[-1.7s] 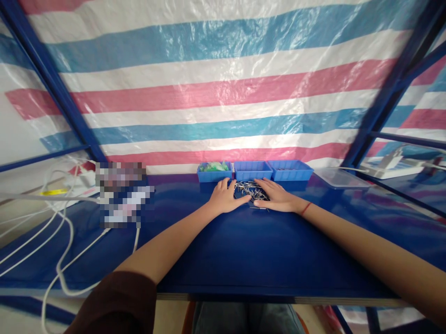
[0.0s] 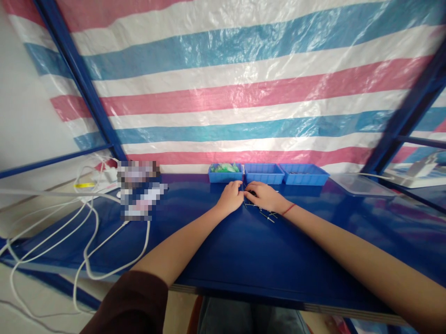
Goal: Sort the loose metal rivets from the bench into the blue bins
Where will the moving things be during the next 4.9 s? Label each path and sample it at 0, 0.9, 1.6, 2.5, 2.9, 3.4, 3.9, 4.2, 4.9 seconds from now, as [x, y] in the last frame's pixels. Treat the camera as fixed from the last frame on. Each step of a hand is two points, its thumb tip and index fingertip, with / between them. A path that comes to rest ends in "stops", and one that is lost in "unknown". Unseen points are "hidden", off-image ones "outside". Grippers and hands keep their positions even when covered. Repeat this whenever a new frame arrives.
pile of metal rivets: [255, 201] [263, 202] [261, 202] [260, 208] [258, 206] [258, 206] [258, 206] [253, 202] [274, 208]
left hand: [239, 192]/[241, 183] [228, 177]/[227, 173] [249, 193]/[244, 188] [262, 200]/[259, 186] [235, 179]/[235, 173] [232, 181]/[233, 177] [230, 180]/[233, 175] [227, 196]/[216, 189] [265, 206]/[262, 187]
right hand: [245, 192]/[244, 194] [280, 177]/[279, 174] [266, 189]/[261, 191] [261, 181]/[253, 187] [277, 177]/[279, 173] [283, 183]/[282, 172] [290, 179]/[287, 167] [255, 212]/[254, 188] [268, 201]/[260, 193]

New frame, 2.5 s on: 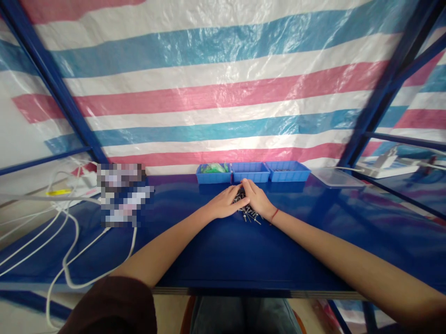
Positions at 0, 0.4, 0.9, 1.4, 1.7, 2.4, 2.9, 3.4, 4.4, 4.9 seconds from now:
pile of metal rivets: [246, 205] [244, 203] [244, 203] [244, 203] [239, 200] [258, 204] [261, 208] stops
metal rivet: hidden hidden hidden hidden hidden hidden [252, 188] [247, 187] [290, 166] hidden
left hand: [247, 197]/[245, 184] [222, 178]/[222, 172] [219, 180]/[220, 176] [217, 179]/[220, 174] [214, 196]/[204, 189] [251, 203]/[248, 185] [249, 197]/[250, 189] [246, 185]/[246, 184] [244, 200]/[245, 197] [244, 200]/[246, 198]
right hand: [246, 179]/[239, 185] [262, 175]/[264, 171] [267, 180]/[267, 170] [273, 176]/[271, 164] [241, 209]/[240, 186] [253, 198]/[246, 190] [253, 186]/[254, 186] [249, 188]/[248, 190] [287, 169]/[285, 170] [259, 195]/[257, 197]

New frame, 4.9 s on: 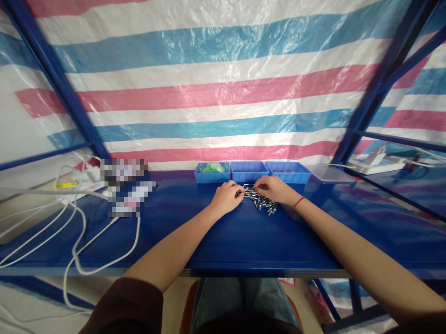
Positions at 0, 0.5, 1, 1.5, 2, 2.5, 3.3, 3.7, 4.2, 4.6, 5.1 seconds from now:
metal rivet: [254, 188] [247, 179] [246, 176] [248, 174] [290, 162] hidden hidden hidden hidden hidden hidden
metal rivet: hidden hidden hidden hidden hidden hidden [244, 181] [245, 180] [279, 163] [284, 163] hidden
left hand: [243, 194]/[245, 191] [244, 181]/[244, 181] [242, 175]/[242, 176] [243, 177]/[243, 178] [245, 195]/[244, 192] [241, 190]/[241, 193] [241, 182]/[244, 189] [245, 183]/[245, 183] [246, 188]/[245, 185] [242, 193]/[243, 196] [243, 187]/[244, 189]
right hand: [257, 188]/[256, 191] [249, 177]/[250, 178] [250, 177]/[250, 179] [251, 175]/[252, 175] [289, 161]/[290, 163] [256, 183]/[256, 186] [248, 178]/[246, 180] [248, 179]/[247, 179] [279, 164]/[278, 168] [283, 164]/[280, 166] [254, 184]/[251, 184]

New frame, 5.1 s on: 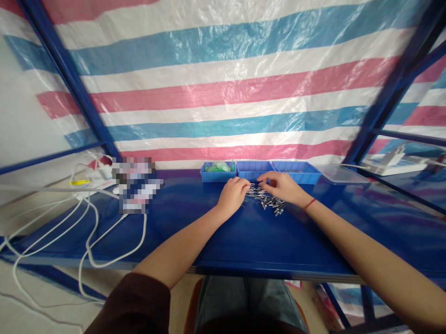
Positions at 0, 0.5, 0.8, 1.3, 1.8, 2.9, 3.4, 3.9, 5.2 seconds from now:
metal rivet: [256, 183] [254, 181] [253, 181] [250, 180] [289, 161] hidden hidden hidden hidden
metal rivet: hidden hidden hidden hidden hidden [251, 179] [252, 179] [290, 161] hidden
metal rivet: hidden hidden hidden hidden hidden [243, 212] [243, 212] [243, 212] [253, 180]
left hand: [249, 187]/[250, 188] [253, 185]/[255, 184] [253, 185]/[254, 184] [251, 182]/[249, 183] [253, 194]/[252, 189] [251, 182]/[254, 183] [251, 183]/[250, 181] [254, 208]/[246, 204] [250, 177]/[250, 177]
right hand: [261, 184]/[258, 183] [255, 181]/[255, 178] [254, 180]/[255, 183] [255, 181]/[255, 181] [291, 163]/[292, 168] [253, 181]/[253, 181] [255, 179]/[254, 181] [290, 163]/[287, 170] [252, 185]/[252, 189]

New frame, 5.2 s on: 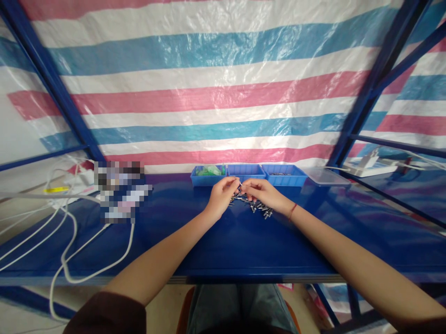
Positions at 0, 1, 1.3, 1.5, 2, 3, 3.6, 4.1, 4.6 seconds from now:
metal rivet: [239, 186] [251, 173] [279, 172] hidden hidden hidden hidden hidden hidden
metal rivet: hidden hidden hidden hidden [240, 191] [242, 181] [259, 170] hidden hidden
left hand: [240, 181]/[240, 180] [239, 185]/[240, 180] [230, 193]/[237, 193] [235, 198]/[234, 198] [238, 191]/[240, 192] [238, 184]/[239, 183] [243, 189]/[242, 184] [231, 202]/[232, 202] [239, 188]/[239, 189]
right hand: [242, 189]/[242, 193] [256, 172]/[258, 180] [281, 166]/[280, 172] [272, 169]/[270, 171] [242, 195]/[239, 197] [244, 182]/[247, 181] [262, 170]/[262, 174] [278, 169]/[280, 164] [242, 191]/[240, 191]

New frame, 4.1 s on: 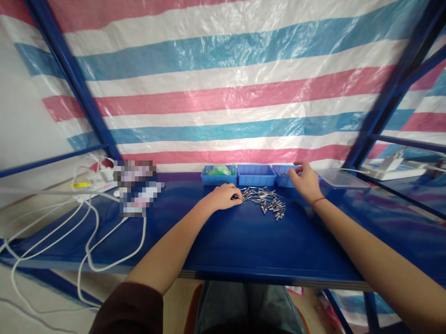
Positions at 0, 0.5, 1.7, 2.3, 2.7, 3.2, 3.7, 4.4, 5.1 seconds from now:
metal rivet: hidden [250, 189] [250, 185] [256, 174] [302, 169] hidden hidden hidden hidden
metal rivet: hidden hidden hidden hidden hidden hidden [252, 184] [252, 185] [296, 161]
left hand: [241, 202]/[242, 202] [250, 188]/[249, 189] [255, 189]/[255, 190] [252, 188]/[249, 182] [251, 202]/[252, 200] [247, 193]/[250, 194] [249, 186]/[252, 184] [254, 189]/[251, 187] [255, 200]/[252, 195]
right hand: [290, 170]/[292, 165] [252, 191]/[250, 191] [253, 186]/[251, 186] [263, 176]/[260, 179] [304, 170]/[303, 171] [276, 176]/[274, 176] [255, 183]/[254, 184] [255, 186]/[253, 187] [298, 164]/[298, 170]

